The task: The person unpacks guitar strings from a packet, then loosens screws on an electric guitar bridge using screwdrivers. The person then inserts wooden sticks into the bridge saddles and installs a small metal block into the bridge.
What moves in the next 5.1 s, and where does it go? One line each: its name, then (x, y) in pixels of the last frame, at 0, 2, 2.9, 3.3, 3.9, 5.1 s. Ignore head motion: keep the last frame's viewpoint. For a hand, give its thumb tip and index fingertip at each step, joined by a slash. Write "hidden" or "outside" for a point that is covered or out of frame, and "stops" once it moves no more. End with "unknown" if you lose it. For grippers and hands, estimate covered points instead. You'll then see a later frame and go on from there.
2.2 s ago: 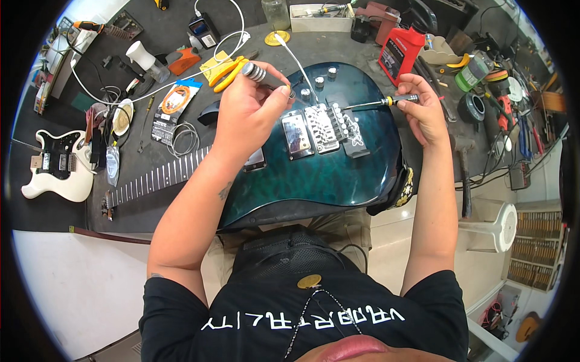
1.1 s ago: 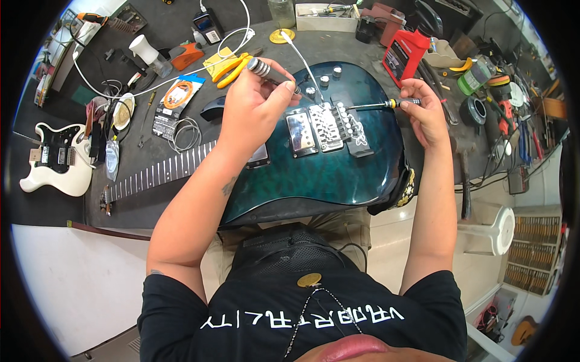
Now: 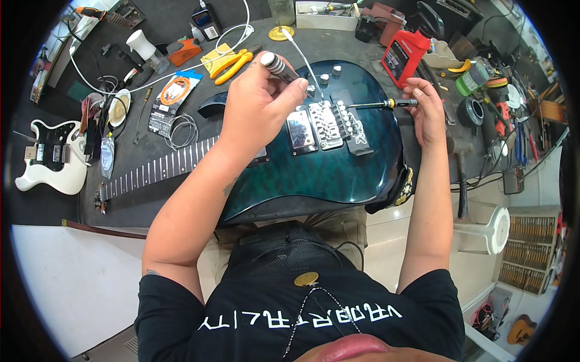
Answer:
gray precision screwdriver with yellow collar: (285, 74) (290, 73) (284, 74) (278, 71) (226, 46) (258, 70)
left hand: (301, 84)/(290, 78) (310, 84)/(296, 76) (299, 80)/(294, 76) (295, 75)/(287, 72) (237, 46)/(231, 40) (254, 81)/(250, 71)

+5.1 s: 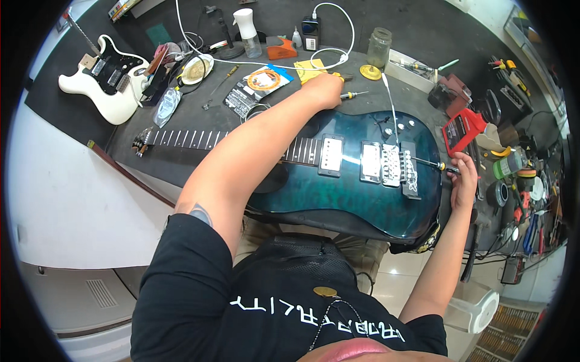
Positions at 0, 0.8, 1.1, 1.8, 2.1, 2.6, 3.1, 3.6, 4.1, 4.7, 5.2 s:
small yellow and black screwdriver: (226, 79) (303, 72) (358, 75) (394, 119) (406, 130) (397, 123) (390, 108) (386, 106) (386, 106) (398, 127) (398, 126)
left hand: (334, 104)/(333, 94) (227, 68)/(224, 67) (367, 100)/(366, 98) (392, 136)/(393, 127) (395, 141)/(396, 135) (392, 139)/(391, 134) (392, 127)/(391, 124) (389, 124)/(386, 123) (388, 125)/(384, 124) (391, 140)/(392, 136) (391, 140)/(393, 135)

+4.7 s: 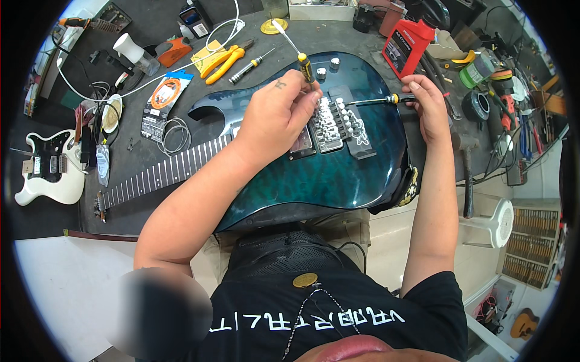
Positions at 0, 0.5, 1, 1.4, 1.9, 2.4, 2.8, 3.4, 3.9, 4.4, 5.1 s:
gray precision screwdriver with yellow collar: (251, 66) (251, 66) (272, 41) (295, 18) outside (362, 48) (364, 50) (353, 59) (359, 47) (274, 12) (268, 50)
long gray screwdriver with yellow collar: (391, 99) (390, 99) (418, 98) stops
small yellow and black screwdriver: (309, 76) (308, 75) (249, 45) (125, 68) (216, 75) (296, 88) (294, 87) (298, 90) (274, 45) (257, 21) hidden
left hand: (310, 95)/(310, 89) (311, 94)/(310, 87) (271, 57)/(270, 55) (137, 68)/(141, 63) (235, 86)/(230, 72) (304, 99)/(305, 90) (303, 101)/(306, 88) (304, 103)/(308, 90) (280, 67)/(284, 64) (258, 30)/(263, 29) unknown
right hand: (412, 83)/(403, 78) (412, 84)/(403, 79) (402, 70)/(404, 60) (251, 69)/(249, 65) outside (371, 46)/(361, 18) (373, 48)/(364, 19) (360, 60)/(352, 28) (357, 60)/(362, 33) (350, 41)/(354, 37) (350, 36)/(350, 38)

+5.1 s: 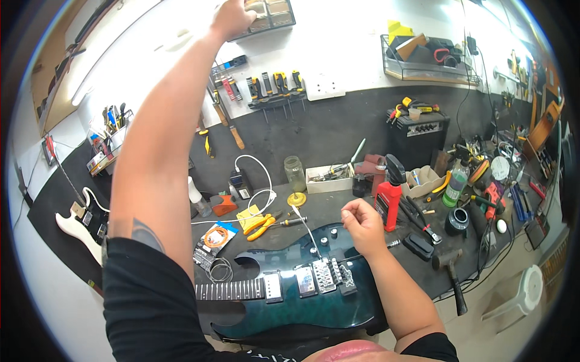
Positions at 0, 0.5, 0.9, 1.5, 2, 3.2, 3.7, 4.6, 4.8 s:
thin wooden stick: hidden hidden hidden hidden hidden (344, 220) (338, 238) (335, 244) (335, 245)
thin wooden stick: hidden hidden hidden hidden hidden (296, 229) (317, 249) (323, 255) (324, 255)
left hand: (260, 24)/(260, 13) (275, 18)/(273, 8) (274, 14)/(273, 3) (276, 6)/outside outside (296, 235)/(303, 223) (319, 252)/(325, 252) (324, 260)/(329, 252) (324, 259)/(328, 253)
right hand: (348, 211)/(349, 213) (340, 220)/(342, 222) (341, 217)/(342, 219) (338, 221)/(340, 223) (337, 222)/(339, 224) (346, 217)/(346, 216) (340, 241)/(341, 237) (337, 251)/(337, 245) (338, 252)/(337, 246)

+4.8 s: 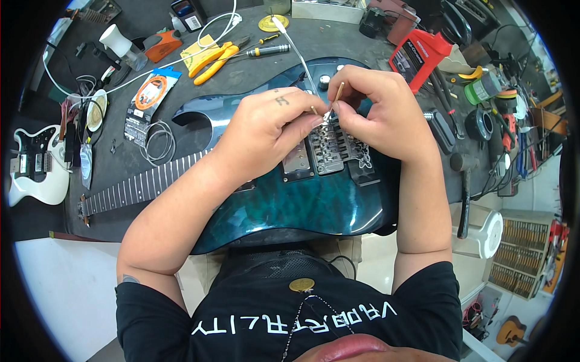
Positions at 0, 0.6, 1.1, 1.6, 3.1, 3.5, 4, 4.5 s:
thin wooden stick: (316, 112) (314, 102) (315, 96) (316, 96) (325, 104) stops
left hand: (316, 120)/(324, 108) (315, 110)/(318, 99) (318, 107)/(314, 101) (322, 107)/(315, 102) (324, 117)/(322, 107) (324, 116)/(321, 108) (328, 117)/(322, 111) (324, 114)/(320, 108)

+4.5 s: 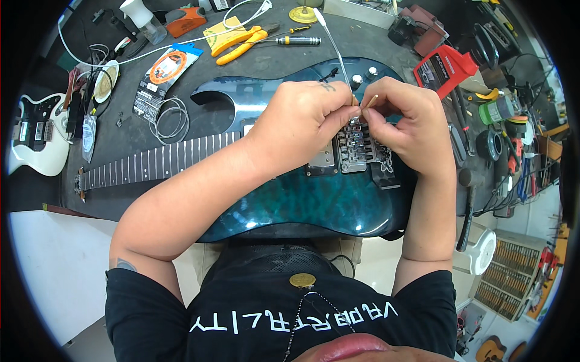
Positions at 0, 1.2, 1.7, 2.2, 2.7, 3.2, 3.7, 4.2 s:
thin wooden stick: (370, 104) (400, 80) (402, 76) (400, 69) (407, 66) (399, 68) (404, 49) hidden
thin wooden stick: (355, 101) (363, 155) (378, 154) (321, 118) (235, 52) (262, 17) hidden hidden
left hand: (354, 112)/(350, 106) (355, 156)/(362, 139) (361, 152)/(354, 154) (318, 111)/(324, 111) (276, 80)/(276, 55) (253, 28)/(256, 15) (227, 47)/(239, 35) (170, 55)/(163, 32)
right hand: (373, 114)/(373, 103) (401, 85)/(394, 71) (403, 78)/(399, 68) (403, 70)/(398, 62) (407, 65)/(399, 54) (400, 68)/(392, 58) (404, 49)/(397, 41) (360, 66)/(360, 33)

